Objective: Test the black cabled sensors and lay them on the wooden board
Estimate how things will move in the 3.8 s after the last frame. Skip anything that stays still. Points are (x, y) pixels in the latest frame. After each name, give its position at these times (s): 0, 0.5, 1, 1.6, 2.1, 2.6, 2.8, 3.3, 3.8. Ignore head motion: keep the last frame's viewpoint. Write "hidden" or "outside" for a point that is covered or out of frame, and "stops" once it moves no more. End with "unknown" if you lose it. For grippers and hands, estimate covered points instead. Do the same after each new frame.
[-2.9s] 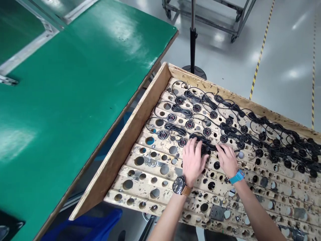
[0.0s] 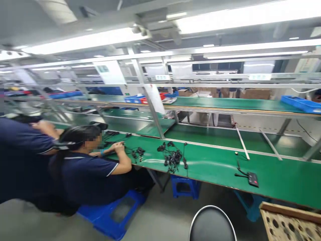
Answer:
bunch of black cabled sensors: (173, 159) (173, 159) (173, 159) (172, 160) (186, 156) (187, 157) (186, 158) (188, 160) (189, 158)

